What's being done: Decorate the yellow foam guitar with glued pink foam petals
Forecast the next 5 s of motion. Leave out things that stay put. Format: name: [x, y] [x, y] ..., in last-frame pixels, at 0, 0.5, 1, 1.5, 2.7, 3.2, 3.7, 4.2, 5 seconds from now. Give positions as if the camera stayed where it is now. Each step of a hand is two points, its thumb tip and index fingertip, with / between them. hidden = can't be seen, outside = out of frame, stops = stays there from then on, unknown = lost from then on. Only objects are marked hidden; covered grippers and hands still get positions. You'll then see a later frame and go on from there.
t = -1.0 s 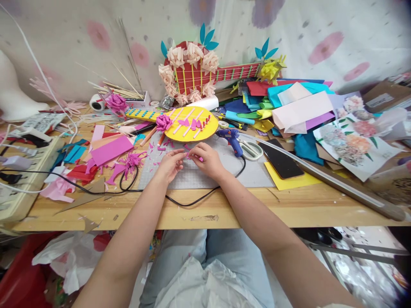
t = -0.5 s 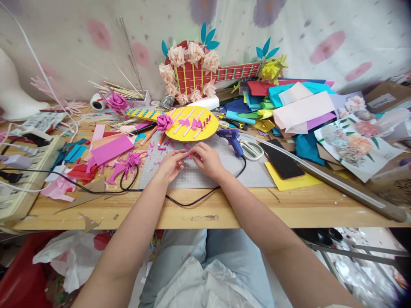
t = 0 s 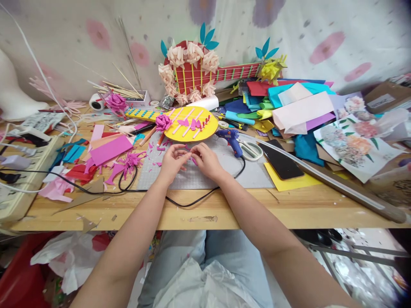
small pink foam petal: [190, 153] [188, 154] [186, 152] [189, 151] [190, 152] [186, 148] [171, 146] [178, 147] [180, 145]
left hand: [190, 153]/[184, 147] [190, 155]/[182, 146] [189, 153]/[178, 147] [188, 150]/[184, 148] [192, 151]/[190, 150] [186, 149]/[183, 148] [172, 145]/[168, 144] [180, 146]/[176, 144] [182, 146]/[178, 142]
right hand: [192, 154]/[190, 155] [189, 153]/[193, 150] [188, 153]/[187, 154] [192, 151]/[192, 154] [192, 150]/[192, 154] [197, 152]/[195, 149] [206, 145]/[206, 147] [201, 151]/[199, 149] [200, 149]/[202, 149]

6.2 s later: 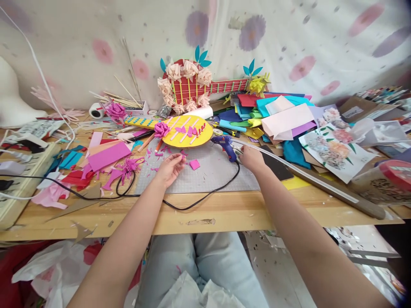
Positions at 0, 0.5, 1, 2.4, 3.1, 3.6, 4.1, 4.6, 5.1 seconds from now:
white-handled scissors: [238, 150] [249, 165] [229, 169] [194, 152] [248, 166] [235, 150] stops
blue hot glue gun: [225, 144] [225, 144] [225, 144] [225, 144] [225, 144] [225, 144] [224, 142] [227, 139] [208, 150]
small pink foam petal: [184, 157] [181, 154] [180, 152] [174, 151] [174, 152] [178, 156] [180, 154] stops
left hand: [183, 156]/[180, 155] [178, 154]/[178, 152] [178, 153]/[177, 150] [176, 150]/[172, 148] [174, 151]/[169, 148] [178, 155]/[174, 154] [179, 155]/[177, 153] [184, 154]/[182, 154] [184, 154]/[180, 155]
right hand: [241, 155]/[241, 151] [249, 168]/[252, 166] [226, 177]/[225, 167] [196, 159]/[203, 157] [246, 173]/[252, 169] [238, 154]/[241, 151] [219, 148]/[224, 149] [218, 142]/[217, 150] [201, 157]/[205, 162]

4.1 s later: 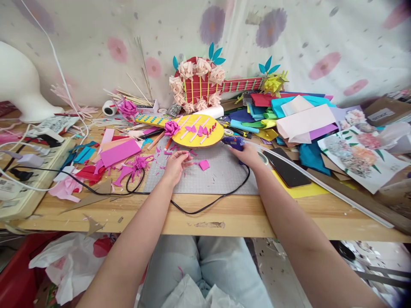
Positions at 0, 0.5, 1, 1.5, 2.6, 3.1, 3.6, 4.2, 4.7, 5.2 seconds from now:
blue hot glue gun: [236, 143] [241, 140] [221, 151] [220, 152] [219, 153] [219, 153] [219, 153] [219, 152] [221, 151] [262, 138]
right hand: [230, 148]/[235, 150] [231, 143]/[229, 150] [212, 157]/[216, 163] [211, 158]/[218, 165] [211, 160]/[215, 164] [212, 159]/[217, 164] [212, 159]/[216, 163] [212, 159]/[216, 163] [213, 158]/[220, 164] [250, 139]/[252, 148]

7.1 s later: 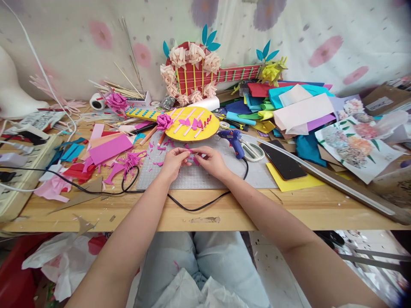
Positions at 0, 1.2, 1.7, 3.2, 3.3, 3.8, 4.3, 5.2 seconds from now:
small pink foam petal: [191, 152] [194, 153] [194, 153] [195, 151] [195, 151] [194, 151] [191, 149] [170, 142]
left hand: [192, 151]/[189, 152] [197, 155]/[192, 155] [195, 155]/[192, 155] [196, 151]/[195, 151] [195, 150]/[194, 151] [195, 151]/[195, 152] [192, 148]/[190, 149] [171, 141]/[167, 142]
right hand: [196, 157]/[188, 152] [195, 153]/[197, 149] [196, 155]/[195, 148] [196, 150]/[203, 145] [197, 149]/[203, 145] [194, 151]/[199, 147] [205, 151]/[210, 150] [209, 151]/[212, 149]

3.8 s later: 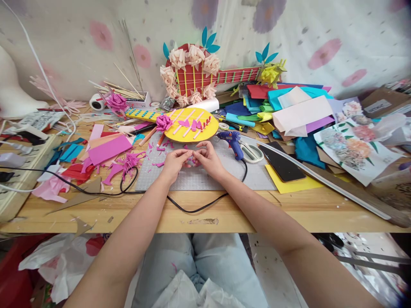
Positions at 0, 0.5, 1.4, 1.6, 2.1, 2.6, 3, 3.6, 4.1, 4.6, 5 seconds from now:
small pink foam petal: [193, 152] [190, 150] [169, 143] [172, 145] [184, 148] [183, 150] stops
left hand: [194, 152]/[194, 153] [191, 150]/[189, 150] [170, 142]/[166, 143] [174, 145]/[171, 144] [186, 151]/[182, 149] [180, 148]/[176, 147] [186, 150]/[183, 150] [187, 151]/[184, 151] [185, 149]/[182, 150] [184, 148]/[182, 147] [186, 149]/[185, 152]
right hand: [193, 152]/[198, 148] [204, 152]/[209, 151] [208, 153]/[211, 150] [208, 153]/[207, 150] [186, 148]/[187, 151] [183, 146]/[187, 153] [185, 147]/[187, 154] [185, 146]/[188, 154] [184, 153]/[183, 154] [186, 151]/[185, 154] [186, 154]/[185, 158]

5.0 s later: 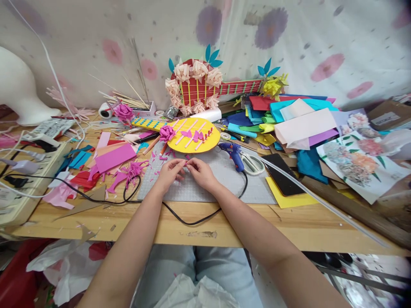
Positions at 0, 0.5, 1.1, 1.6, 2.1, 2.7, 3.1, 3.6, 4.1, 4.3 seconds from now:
yellow foam guitar: [186, 134] [186, 134] [186, 134] [186, 134] [186, 134] [185, 133] [186, 137] [182, 139] [173, 140] [169, 144]
small pink foam petal: [186, 163] [187, 163] [189, 159] [188, 159] [189, 158] [195, 156] [197, 153] [196, 156] stops
left hand: [187, 161]/[187, 163] [176, 155]/[180, 155] [180, 159]/[179, 147] [181, 162]/[179, 147] [177, 157]/[178, 151] [175, 146]/[169, 144] [182, 153]/[172, 152] [154, 145]/[151, 136] [150, 143]/[153, 126] [146, 152]/[146, 135]
right hand: [187, 165]/[186, 168] [187, 166]/[188, 168] [189, 161]/[190, 164] [189, 162]/[190, 164] [190, 160]/[190, 162] [196, 157]/[197, 159] [198, 156]/[199, 159] [197, 157]/[198, 161] stops

